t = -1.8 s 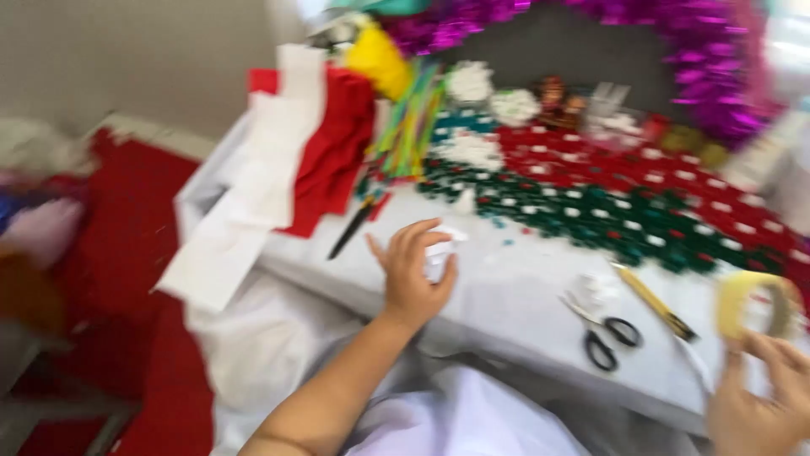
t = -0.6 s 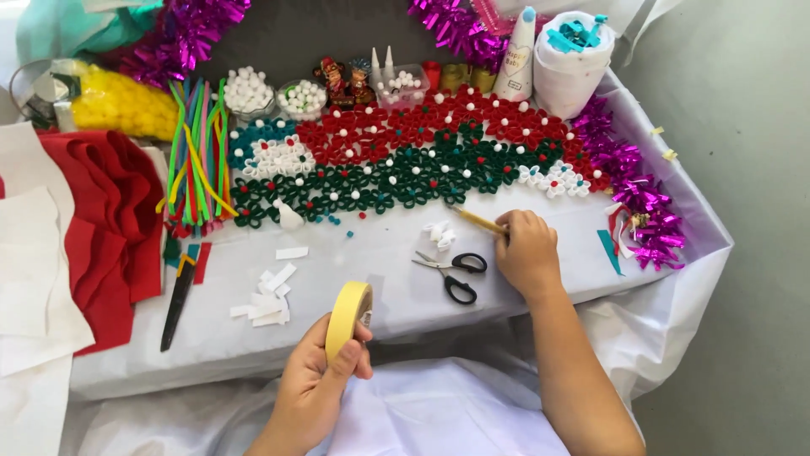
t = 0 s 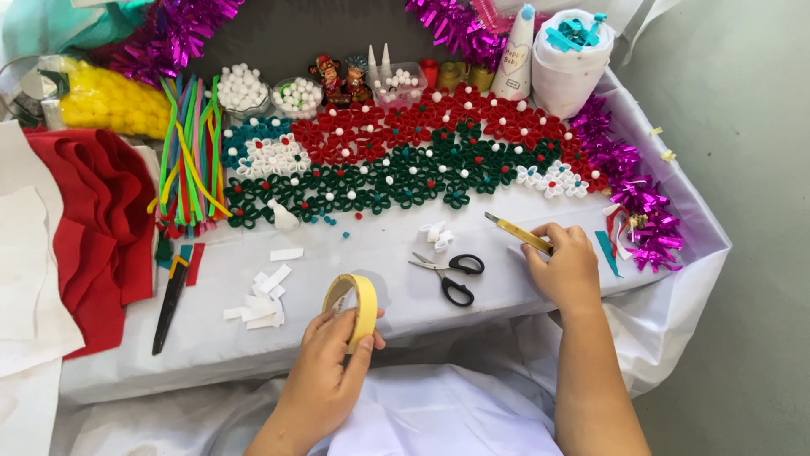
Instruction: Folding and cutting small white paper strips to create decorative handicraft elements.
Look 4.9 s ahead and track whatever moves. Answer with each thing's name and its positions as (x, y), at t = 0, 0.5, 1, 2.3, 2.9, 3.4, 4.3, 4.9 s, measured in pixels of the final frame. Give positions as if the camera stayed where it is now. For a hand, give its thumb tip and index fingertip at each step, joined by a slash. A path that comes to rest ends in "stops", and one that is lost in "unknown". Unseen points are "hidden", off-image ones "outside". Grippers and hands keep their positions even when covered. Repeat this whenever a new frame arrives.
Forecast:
yellow tape roll: (351, 310) (342, 284) (342, 279) (343, 281) (343, 275) (235, 284) (186, 283) (177, 279)
small white strip: (286, 255) (286, 255) (286, 255) (286, 255) (286, 255) (286, 255) (286, 258) (379, 296)
small piece of yellowish tape: (656, 132) (656, 132) hidden hidden hidden hidden (400, 274) (381, 253)
left hand: (366, 337)/(381, 338) (350, 321)/(360, 303) (353, 318)/(357, 298) (356, 318)/(358, 301) (354, 315)/(357, 298) (254, 322)/(255, 309) (279, 254)/(263, 255) (367, 301)/(352, 284)
right hand: (526, 246)/(531, 239) (671, 140)/(688, 127) (659, 137)/(684, 116) (639, 105)/(651, 119) (638, 102)/(656, 112) (583, 131)/(568, 148) (458, 321)/(440, 275) (391, 311)/(416, 252)

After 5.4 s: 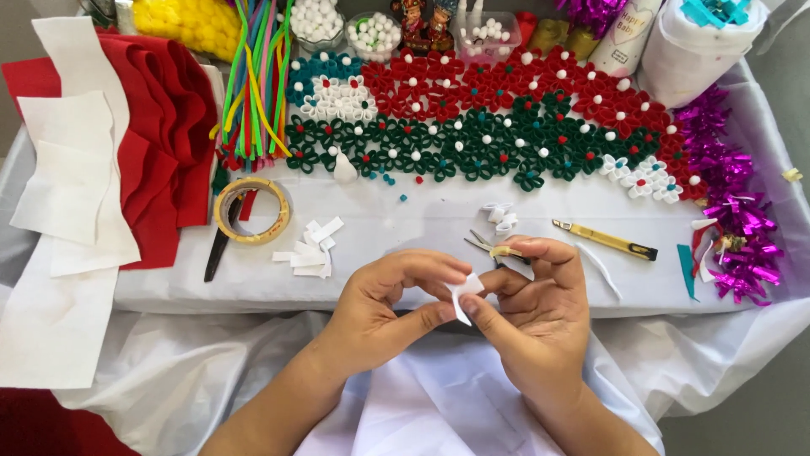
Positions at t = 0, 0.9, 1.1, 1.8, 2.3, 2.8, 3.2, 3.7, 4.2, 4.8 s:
small white strip: (464, 295) (460, 299) (453, 300) (457, 299) (456, 302) (450, 310) (442, 312) (441, 329) (461, 361) (469, 219)
small piece of yellowish tape: (501, 251) (506, 270) (510, 269) hidden hidden hidden (482, 288) (478, 296) (525, 268) (570, 241)
left hand: (455, 312)/(458, 280) (459, 311)/(441, 285) (458, 311)/(441, 265) (454, 307)/(432, 276) (456, 312)/(436, 279) (457, 322)/(439, 276) (452, 318)/(437, 276) (457, 335)/(448, 299) (455, 356)/(455, 345) (462, 230)/(467, 209)
right hand: (467, 304)/(518, 256) (470, 313)/(542, 281) (467, 309)/(543, 281) (482, 301)/(475, 295) (472, 306)/(474, 293) (466, 309)/(472, 295) (468, 315)/(469, 306) (469, 327)/(469, 320) (460, 360)/(465, 312) (575, 260)/(589, 231)

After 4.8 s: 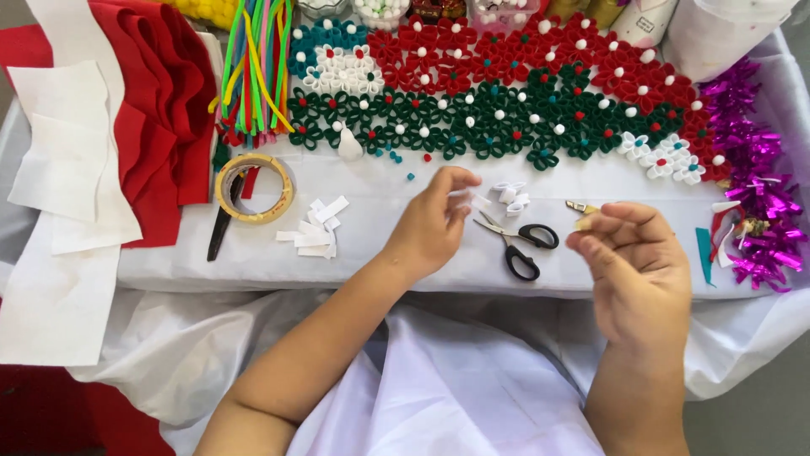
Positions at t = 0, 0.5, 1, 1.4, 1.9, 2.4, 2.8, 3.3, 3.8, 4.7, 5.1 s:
black-handled scissors: (515, 242) (515, 242) (518, 243) (538, 256) (639, 257) (623, 276) (606, 296) (581, 334) (585, 300) (496, 338) (524, 352)
small piece of yellowish tape: (583, 224) (519, 274) (497, 246) (499, 241) (526, 259) (518, 283) (503, 289) (482, 296) (494, 309) (487, 275) (474, 294)
left hand: (469, 212)/(475, 189) (519, 283)/(510, 273) (482, 261)/(490, 249) (472, 270)/(490, 236) (493, 307)/(519, 259) (503, 307)/(502, 291) (504, 313)/(513, 295) (471, 326)/(455, 299) (483, 319)/(483, 323) (465, 299)/(479, 266) (474, 307)/(476, 287)
right hand: (588, 244)/(604, 214) (536, 296)/(565, 268) (527, 270)/(544, 237) (541, 279)/(560, 253) (545, 271)/(613, 232) (524, 293)/(600, 250) (516, 307)/(593, 266) (560, 365)/(559, 278) (505, 303)/(579, 268) (467, 373)/(483, 351) (493, 382)/(529, 367)

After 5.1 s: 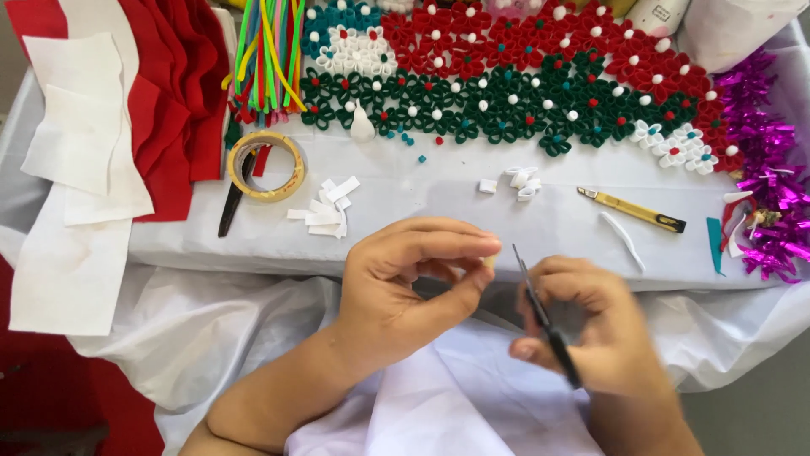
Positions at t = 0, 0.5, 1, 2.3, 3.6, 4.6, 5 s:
black-handled scissors: (542, 314) (562, 342) (559, 341) (689, 251) (646, 234) (579, 264) (572, 270)
small piece of yellowish tape: (490, 261) (496, 307) (495, 308) (515, 283) (476, 237) (488, 262) (470, 254)
left hand: (489, 275)/(493, 253) (485, 320)/(518, 298) (486, 321)/(517, 298) (506, 292)/(525, 223) (445, 241)/(431, 164) (480, 269)/(478, 262) (459, 256)/(457, 256)
right hand: (505, 351)/(540, 339) (541, 387)/(592, 344) (535, 383)/(594, 340) (722, 212)/(696, 214) (684, 228)/(641, 211) (497, 265)/(567, 243) (491, 291)/(542, 242)

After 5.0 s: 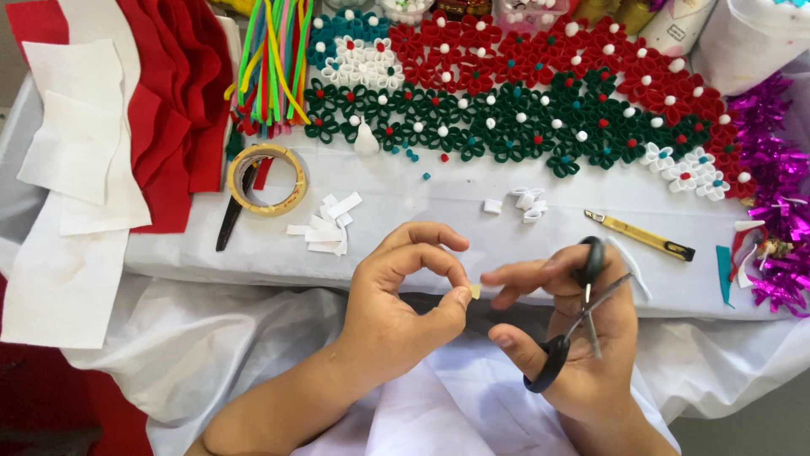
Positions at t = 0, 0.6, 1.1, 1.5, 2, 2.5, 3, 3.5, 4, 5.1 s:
black-handled scissors: (582, 315) (502, 345) (502, 354) (499, 353) (500, 357) (502, 351) (500, 348) (501, 345) (503, 333) (503, 352)
left hand: (462, 291)/(461, 293) (460, 295)/(456, 293) (467, 303)/(457, 304) (463, 305)/(452, 303) (463, 309)/(452, 308) (462, 308)/(449, 307) (460, 309)/(447, 308) (455, 305)/(444, 303) (465, 303)/(433, 273) (454, 340)/(461, 309)
right hand: (495, 332)/(551, 282) (472, 385)/(471, 335) (472, 397)/(510, 381) (468, 395)/(515, 379) (470, 400)/(510, 384) (470, 393)/(532, 373) (467, 391)/(535, 373) (467, 386)/(547, 366) (465, 346)/(541, 358) (507, 401)/(533, 384)

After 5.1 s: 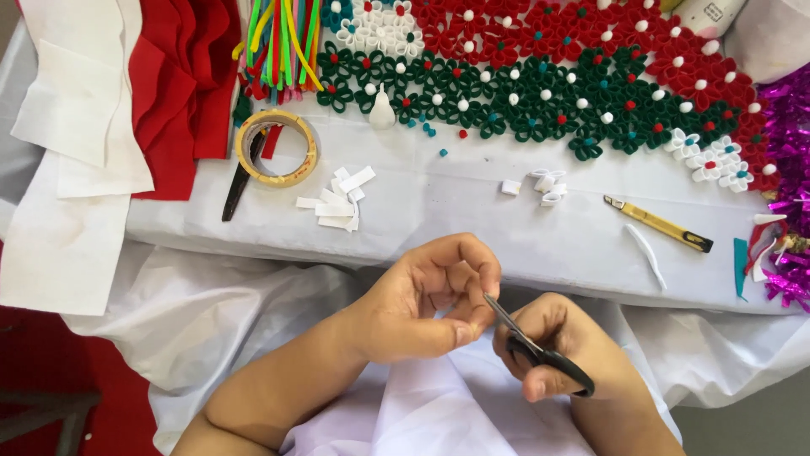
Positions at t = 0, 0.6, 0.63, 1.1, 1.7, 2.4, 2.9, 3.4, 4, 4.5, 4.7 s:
black-handled scissors: (525, 342) (546, 255) (541, 256) (466, 247) (446, 237) stops
small white strip: hidden hidden hidden (352, 176) (369, 168) (446, 229) (471, 260) (473, 293) (482, 288) (483, 288) (458, 269)
small piece of yellowish tape: hidden (346, 142) (343, 139) (291, 95) (303, 105) (364, 135) (397, 125) hidden hidden hidden hidden
left hand: (477, 329)/(487, 297) (416, 249)/(395, 195) (399, 233)/(358, 170) (354, 189)/(344, 176) (368, 166)/(372, 170) (411, 212)/(412, 211) (449, 273)/(448, 222) (473, 305)/(467, 284) (480, 312)/(477, 275) (490, 302)/(488, 281) (462, 277)/(461, 269)
right hand: (529, 392)/(550, 374) (516, 288)/(545, 221) (519, 291)/(542, 230) (475, 275)/(477, 225) (460, 262)/(469, 209) (461, 240)/(460, 236) (493, 255)/(488, 267) (479, 298)/(475, 302) (497, 291)/(499, 297) (506, 297)/(507, 297) (478, 274)/(487, 241)

